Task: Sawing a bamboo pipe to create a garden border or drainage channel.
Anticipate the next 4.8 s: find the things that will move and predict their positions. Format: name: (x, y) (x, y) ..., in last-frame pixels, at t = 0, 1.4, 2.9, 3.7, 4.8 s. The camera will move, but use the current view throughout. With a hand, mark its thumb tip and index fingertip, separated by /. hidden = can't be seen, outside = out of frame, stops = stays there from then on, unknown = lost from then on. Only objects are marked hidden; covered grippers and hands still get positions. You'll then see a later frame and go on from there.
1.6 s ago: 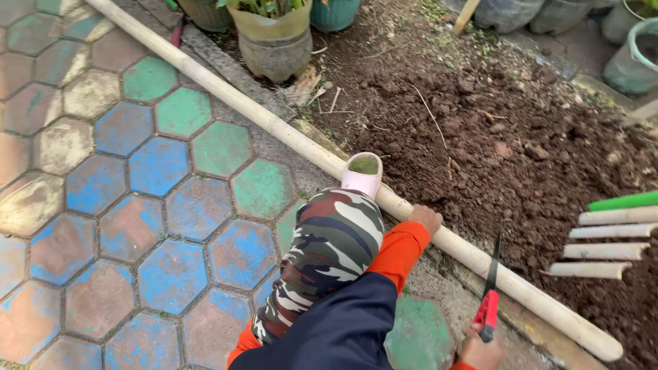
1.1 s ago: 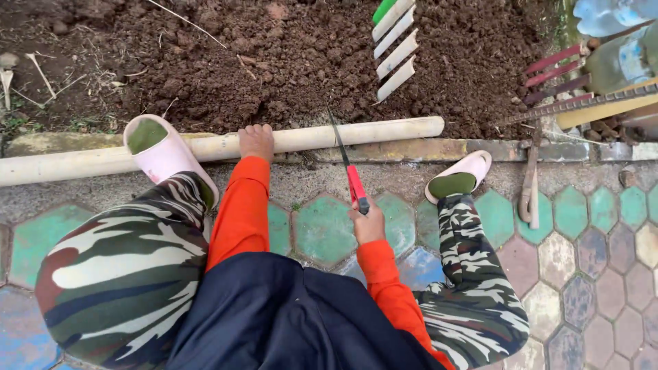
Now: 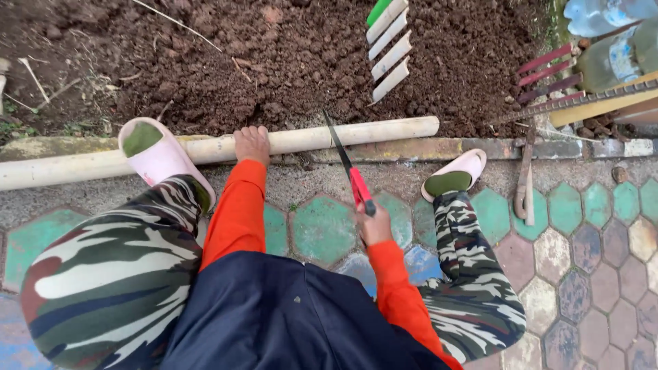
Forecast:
red-handled hand saw: (352, 170) (344, 149) (350, 158) (351, 165) (351, 157)
right hand: (358, 215)/(362, 211) (348, 190)/(351, 187) (353, 205)/(358, 199) (354, 210)/(357, 205) (352, 201)/(357, 196)

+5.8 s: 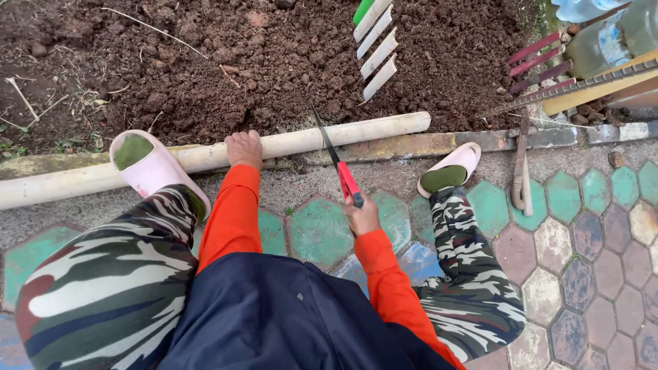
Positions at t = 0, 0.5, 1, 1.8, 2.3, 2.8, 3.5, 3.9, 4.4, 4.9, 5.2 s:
red-handled hand saw: (340, 163) (338, 160) (337, 168) (340, 166) (350, 188) (340, 159) (344, 170) (339, 151) (340, 146) (335, 153) (337, 180)
right hand: (344, 210)/(349, 204) (344, 200)/(346, 199) (343, 215)/(346, 209) (345, 213)/(346, 208) (357, 231)/(359, 226) (348, 200)/(349, 196) (351, 206)/(352, 204) (347, 185)/(347, 184) (346, 179)/(348, 178) (335, 191)/(341, 186) (344, 220)/(346, 214)

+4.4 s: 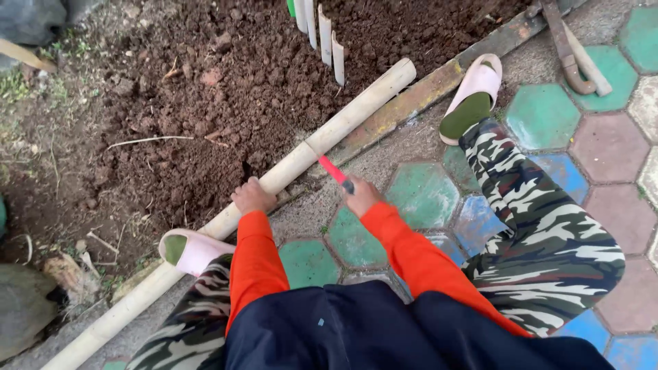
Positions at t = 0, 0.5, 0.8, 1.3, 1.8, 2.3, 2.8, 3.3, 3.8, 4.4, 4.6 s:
red-handled hand saw: (323, 159) (325, 165) (341, 188) (350, 190) (337, 175) (327, 167) (328, 169) (334, 172) (328, 170) (348, 181) (361, 203)
right hand: (345, 187)/(347, 184) (343, 201)/(348, 191) (365, 223)/(366, 215) (376, 223)/(377, 217) (361, 205)/(361, 199) (356, 199)/(357, 198) (351, 202)/(351, 197) (359, 206)/(360, 201) (353, 205)/(353, 200) (374, 220)/(374, 215) (385, 236)/(385, 227)

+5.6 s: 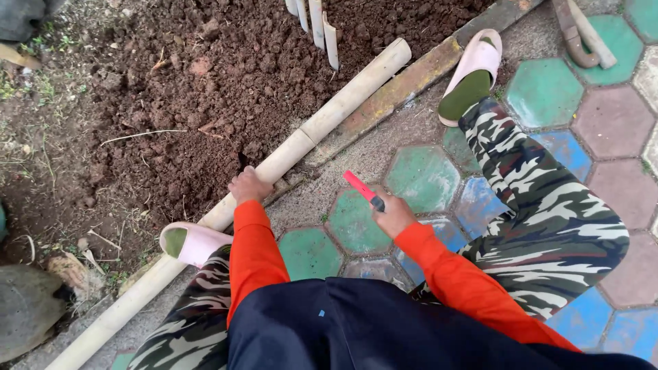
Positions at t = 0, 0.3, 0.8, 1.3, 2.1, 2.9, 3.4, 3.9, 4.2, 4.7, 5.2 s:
red-handled hand saw: (347, 175) (338, 174) (350, 186) (349, 188) (354, 192) (352, 193) (342, 175) (361, 190) (364, 191) (369, 194) (357, 182)
long pale bamboo pole: (215, 220) (213, 223) (217, 222) (248, 188) (281, 166) (222, 221) stops
left hand: (267, 189)/(251, 179) (264, 193)/(251, 184) (277, 187)/(252, 176) (290, 179)/(267, 156) (288, 185)/(268, 162) (291, 180)/(269, 156) (295, 183)/(271, 158) (294, 179)/(272, 158) stops
right hand: (372, 209)/(373, 203) (367, 215)/(368, 209) (379, 227)/(379, 219) (381, 230)/(374, 215) (383, 243)/(382, 219) (372, 234)/(380, 211) (365, 209)/(367, 197) (383, 226)/(385, 213) (387, 232)/(390, 221) (393, 236)/(394, 225) (377, 219)/(379, 214)

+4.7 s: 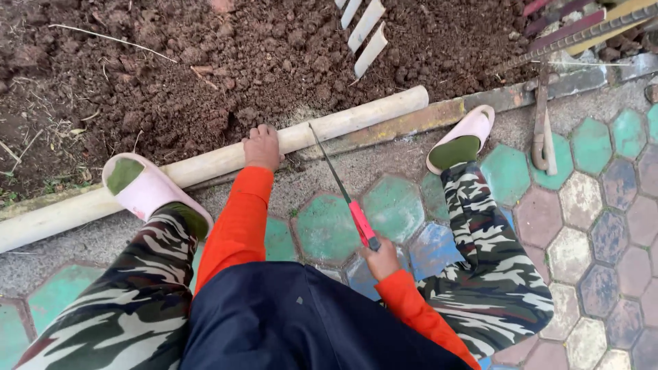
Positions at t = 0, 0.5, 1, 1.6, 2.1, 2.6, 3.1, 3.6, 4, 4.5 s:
red-handled hand saw: (353, 203) (347, 189) (338, 173) (355, 199) (352, 197) (349, 195) (351, 199) (349, 197) (352, 206) (334, 170)
long pale bamboo pole: (189, 171) (189, 171) (188, 170) (187, 169) (189, 170) (188, 171) (191, 171) (187, 177) (188, 185) (192, 183)
left hand: (283, 159)/(269, 131) (285, 160)/(268, 128) (282, 158)/(268, 131) (282, 156)/(267, 128) (283, 158)/(270, 131) (282, 158)/(270, 132) (285, 158)/(271, 132) (284, 169)/(269, 132) (283, 174)/(272, 143) (284, 169)/(272, 144)
right hand: (362, 251)/(365, 240) (354, 230)/(356, 226) (351, 218)/(353, 217) (364, 247)/(368, 245) (361, 244)/(364, 234) (358, 235)/(360, 223) (359, 238)/(363, 226) (359, 244)/(364, 231) (360, 256)/(365, 245) (346, 214)/(348, 208)

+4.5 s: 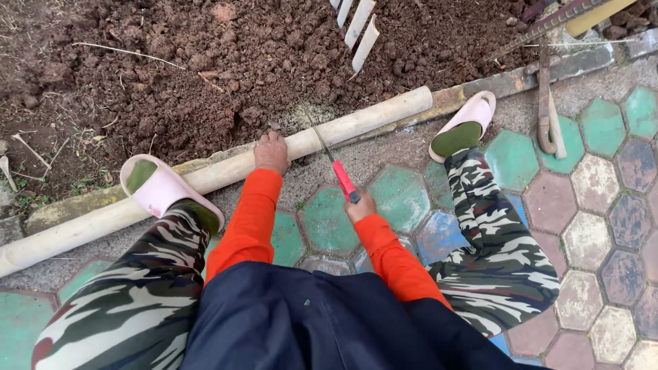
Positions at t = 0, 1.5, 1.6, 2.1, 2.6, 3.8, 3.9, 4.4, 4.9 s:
red-handled hand saw: (336, 163) (332, 162) (348, 194) (345, 188) (342, 184) (319, 129) (319, 134) (328, 152) (327, 148)
right hand: (350, 206)/(352, 200) (340, 201)/(344, 194) (350, 227)/(354, 219) (350, 222)/(351, 216) (351, 214)/(355, 212) (335, 178)/(338, 178) (334, 169)/(338, 169) (340, 188)/(344, 190) (337, 190)/(340, 189)

